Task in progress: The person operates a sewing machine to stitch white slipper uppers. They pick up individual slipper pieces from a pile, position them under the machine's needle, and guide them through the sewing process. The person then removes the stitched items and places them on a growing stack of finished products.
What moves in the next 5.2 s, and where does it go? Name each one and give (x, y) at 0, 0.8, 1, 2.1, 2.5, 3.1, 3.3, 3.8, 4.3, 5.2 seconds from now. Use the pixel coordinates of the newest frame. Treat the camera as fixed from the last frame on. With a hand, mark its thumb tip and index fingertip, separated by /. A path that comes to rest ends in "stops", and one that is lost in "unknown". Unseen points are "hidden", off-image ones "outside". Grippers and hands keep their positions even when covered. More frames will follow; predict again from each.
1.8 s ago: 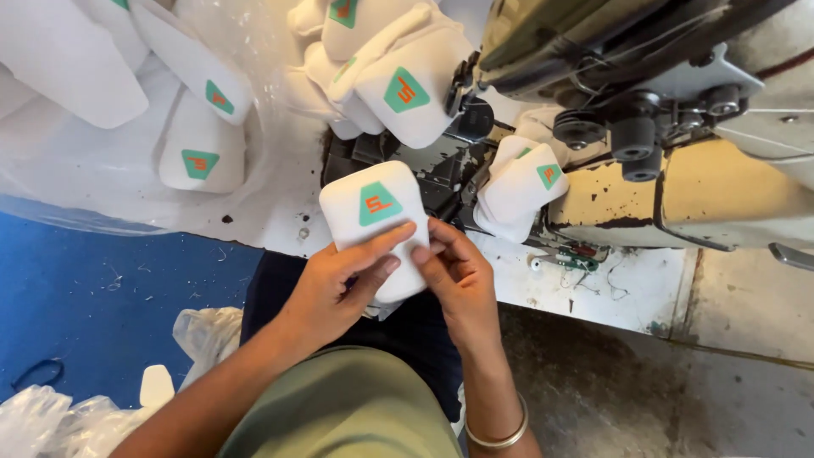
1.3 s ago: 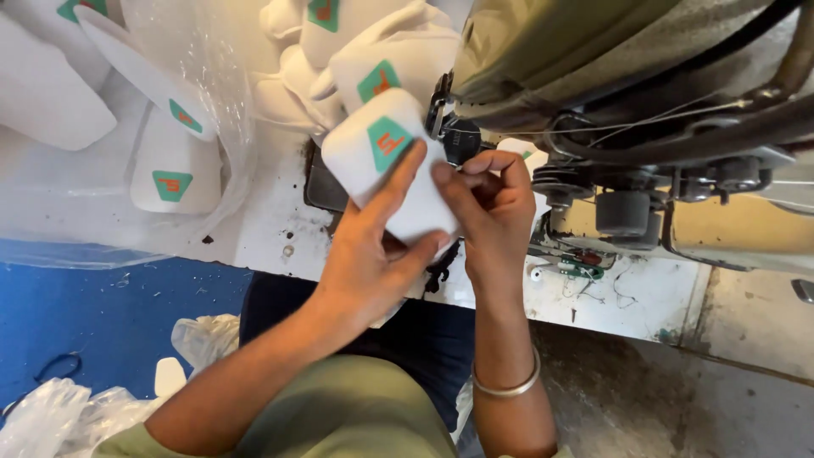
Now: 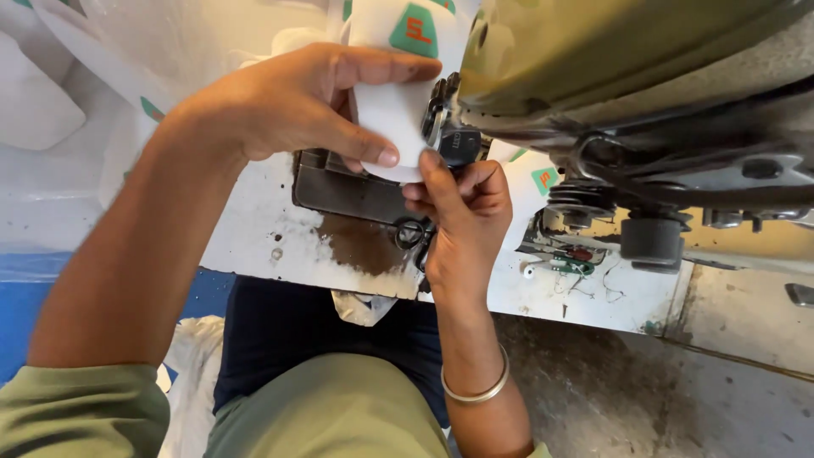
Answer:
white slipper upper with green logo: (397, 83) (353, 145) (373, 148) (375, 84) stops
white slipper upper with green logo: hidden hidden hidden hidden (124, 140) (388, 241) (382, 201) (380, 132) (393, 120) (352, 95)
left hand: (387, 164)/(434, 75) (362, 197)/(349, 152) (396, 224)/(386, 173) (33, 66)/outside (46, 177)/outside (403, 317)/(416, 276) (427, 273)/(429, 209) (398, 194)/(412, 106) (393, 183)/(423, 91) (376, 137)/(355, 76)
right hand: (433, 162)/(460, 189) (445, 160)/(462, 187) (438, 171)/(467, 190) (395, 443)/(410, 388) (362, 353)/(358, 302) (441, 264)/(438, 244) (442, 207)/(449, 186) (757, 251)/(808, 270) (555, 199)/(555, 202) (437, 147)/(468, 174)

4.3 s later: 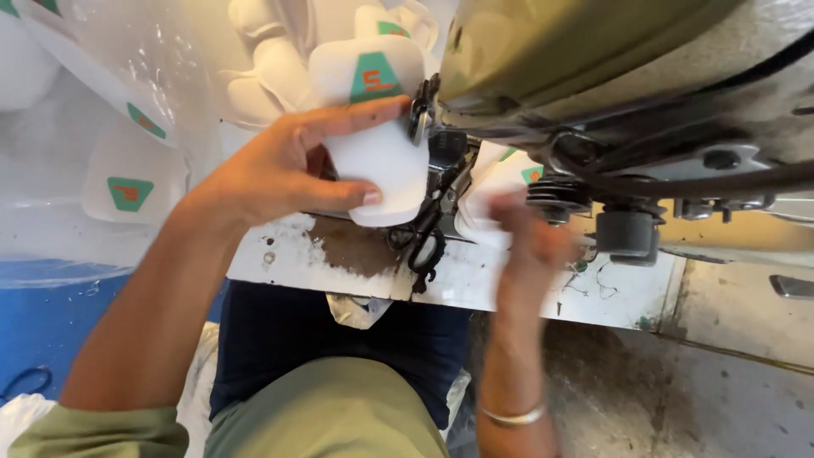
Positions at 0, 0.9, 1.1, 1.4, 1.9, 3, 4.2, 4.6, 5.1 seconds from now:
white slipper upper with green logo: (374, 127) (331, 104) (325, 119) (355, 143) (358, 114) (388, 47) stops
white slipper upper with green logo: (134, 168) (134, 168) (134, 168) (134, 168) (134, 168) (302, 283) (361, 143) (370, 129) (366, 77)
left hand: (372, 198)/(398, 104) (353, 152)/(329, 92) (316, 140)/(285, 91) (377, 218)/(366, 168) (365, 154)/(358, 98) (235, 314)/(167, 220) (385, 220)/(394, 120) (373, 212)/(403, 103) (380, 163)/(400, 54)
right hand: (536, 205)/(535, 207) (415, 158)/(448, 184) (421, 153)/(448, 184) (416, 167)/(448, 184) unknown

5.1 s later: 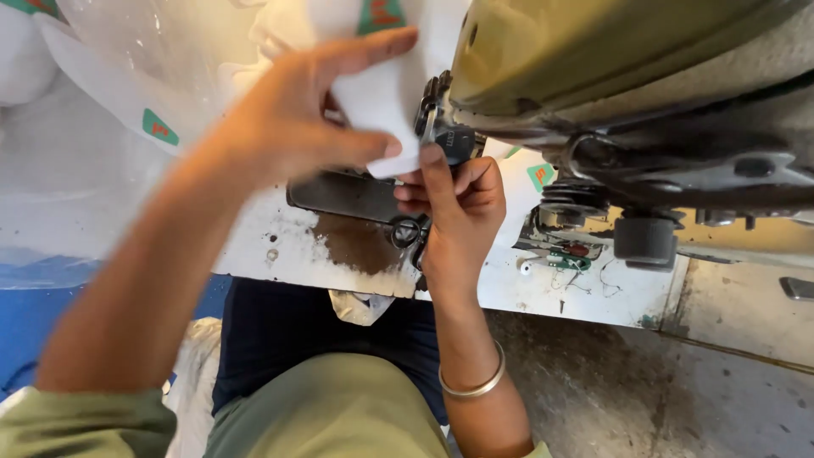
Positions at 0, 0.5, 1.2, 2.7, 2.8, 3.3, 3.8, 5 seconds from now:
white slipper upper with green logo: (378, 76) (340, 144) (379, 127) (375, 99) (375, 99) (375, 99) (375, 99) hidden
white slipper upper with green logo: (117, 89) (117, 89) (117, 89) (297, 301) (326, 310) (390, 267) (391, 187) (397, 94)
left hand: (391, 162)/(413, 54) (349, 188)/(332, 147) (405, 177)/(395, 122) (259, 298)/(232, 236) (301, 312)/(268, 246) (410, 328)/(419, 250) (409, 257)/(419, 149) (390, 157)/(438, 43)
right hand: (435, 159)/(460, 188) (436, 161)/(459, 188) (714, 256)/(743, 284) (359, 326)/(353, 294) (372, 323)/(365, 293) (437, 253)/(434, 232) (516, 211)/(549, 208) (432, 164)/(459, 192)

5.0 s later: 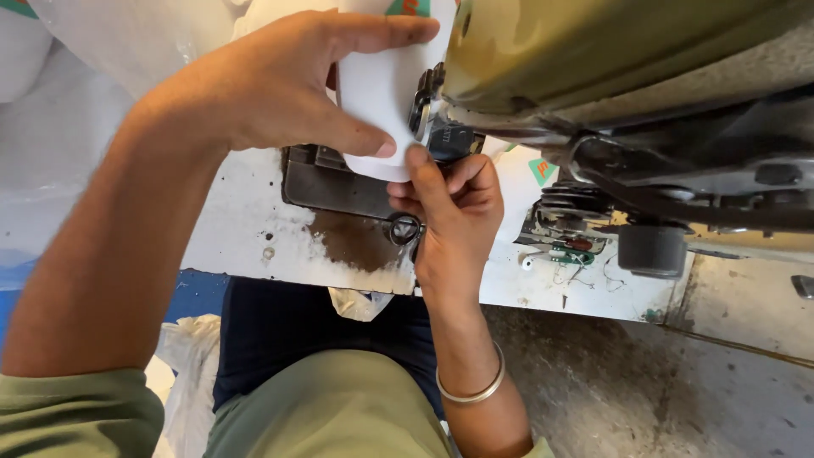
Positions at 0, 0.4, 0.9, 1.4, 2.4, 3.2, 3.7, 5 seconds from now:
white slipper upper with green logo: (385, 83) (326, 98) (354, 164) (369, 108) (356, 99) stops
white slipper upper with green logo: hidden hidden hidden hidden hidden hidden outside (402, 323)
left hand: (379, 150)/(429, 27) (351, 151)/(313, 89) (381, 234)/(369, 181) (394, 165)/(389, 103) (290, 206)/(304, 176) outside (137, 214)/outside (406, 362)/(420, 338)
right hand: (424, 157)/(453, 187) (416, 165)/(452, 188) (419, 177)/(454, 193) (720, 238)/(780, 281) (465, 267)/(488, 262) (328, 290)/(339, 276) (334, 295)/(346, 282) (440, 353)/(442, 327)

